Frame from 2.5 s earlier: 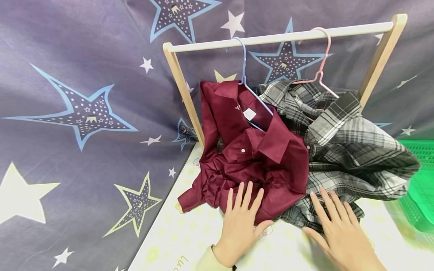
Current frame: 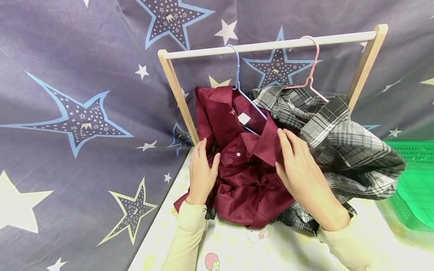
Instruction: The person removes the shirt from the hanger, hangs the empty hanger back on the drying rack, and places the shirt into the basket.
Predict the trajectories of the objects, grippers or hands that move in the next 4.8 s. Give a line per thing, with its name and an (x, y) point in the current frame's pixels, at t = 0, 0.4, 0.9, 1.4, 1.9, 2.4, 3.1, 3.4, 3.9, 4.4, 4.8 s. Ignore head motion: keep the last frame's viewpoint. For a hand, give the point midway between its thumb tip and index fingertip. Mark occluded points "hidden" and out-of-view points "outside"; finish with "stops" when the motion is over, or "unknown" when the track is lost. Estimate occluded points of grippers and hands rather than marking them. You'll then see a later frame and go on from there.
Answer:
maroon shirt: (244, 163) (244, 163) (244, 163) (242, 163) (240, 163) (238, 164) (241, 162) (242, 161) (242, 164) (244, 172) (245, 179)
blue hanger: (241, 105) (241, 105) (241, 105) (238, 106) (237, 106) (234, 106) (240, 101) (242, 100) (243, 102) (241, 118) (243, 130)
left hand: (207, 145) (195, 141) (187, 134) stops
right hand: (273, 146) (271, 143) (269, 141) (268, 138) (266, 135) (264, 137) (271, 138) (273, 137) (280, 142) (284, 157) (289, 167)

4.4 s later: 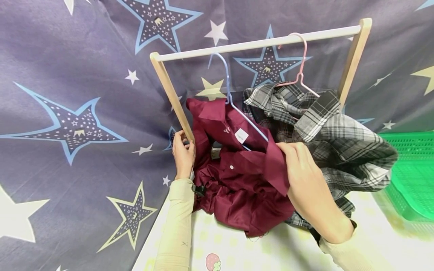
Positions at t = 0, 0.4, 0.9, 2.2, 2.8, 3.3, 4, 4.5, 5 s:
maroon shirt: (239, 172) (241, 178) (244, 184) (247, 188) (245, 189) stops
blue hanger: (233, 118) (235, 130) (238, 142) (241, 158) (239, 164) (241, 163) (236, 167) stops
left hand: (183, 136) (184, 136) (181, 138) (210, 155) (215, 159) (217, 157) (223, 162) stops
right hand: (278, 154) (284, 164) (291, 171) (284, 183) (282, 186) (284, 185) (278, 189) (278, 192) (273, 202)

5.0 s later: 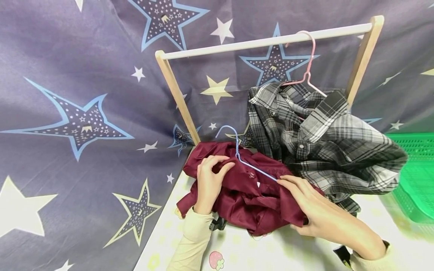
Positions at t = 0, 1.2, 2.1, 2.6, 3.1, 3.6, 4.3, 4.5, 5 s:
blue hanger: (239, 166) (236, 167) (232, 166) (229, 167) (226, 167) (223, 167) (224, 168) (225, 168) (228, 169)
left hand: (227, 160) (225, 161) (229, 154) (225, 154) (221, 154) (217, 152) (219, 153) (221, 153) (225, 154)
right hand: (277, 201) (279, 187) (278, 188) (282, 193) (287, 196) (285, 200) (275, 196) (269, 193) (266, 191)

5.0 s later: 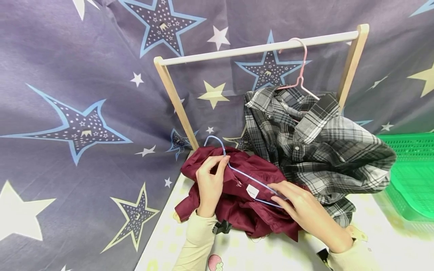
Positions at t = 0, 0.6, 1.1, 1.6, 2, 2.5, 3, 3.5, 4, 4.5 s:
blue hanger: (226, 171) (229, 172) (233, 175) (239, 177) (247, 177) (252, 175) (256, 175) (262, 172) (267, 171) (271, 169)
left hand: (223, 156) (227, 158) (228, 164) (226, 166) (223, 167) (220, 166) (217, 165) (210, 161) (208, 160) (205, 160)
right hand: (264, 192) (268, 191) (273, 190) (281, 191) (288, 190) (295, 190) (301, 190) (308, 189) (315, 188) (318, 186)

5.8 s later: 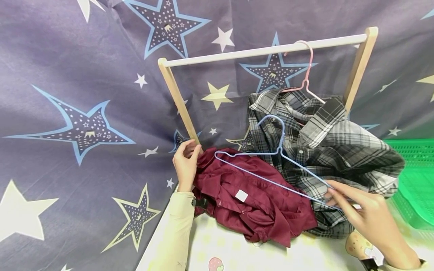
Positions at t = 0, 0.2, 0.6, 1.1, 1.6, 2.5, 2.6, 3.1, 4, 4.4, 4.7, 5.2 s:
blue hanger: (277, 166) (277, 165) (275, 162) (274, 159) (272, 144) (262, 109) (261, 107) (260, 106) (253, 111) (252, 113) (263, 109) (263, 109)
left hand: (192, 142) (188, 138) stops
right hand: (322, 187) (320, 186) (317, 183) (315, 180) (315, 170) (297, 140) (296, 138) (287, 130) (270, 155) (266, 166) (257, 177) (240, 181)

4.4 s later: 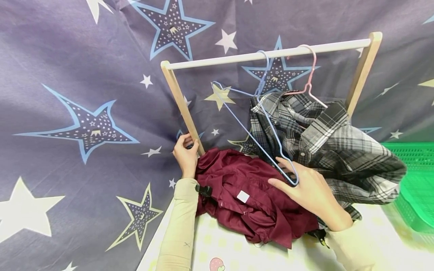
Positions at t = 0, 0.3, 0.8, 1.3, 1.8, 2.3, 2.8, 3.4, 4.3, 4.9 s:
maroon shirt: (252, 198) (252, 198) (252, 198) (252, 196) (251, 199) (249, 202) (248, 200) (246, 205) (252, 210) (269, 214)
blue hanger: (254, 115) (265, 111) stops
right hand: (267, 168) (258, 178) (242, 182) (233, 187) (233, 197) (232, 202) (225, 200) (224, 207) (232, 203) (258, 204)

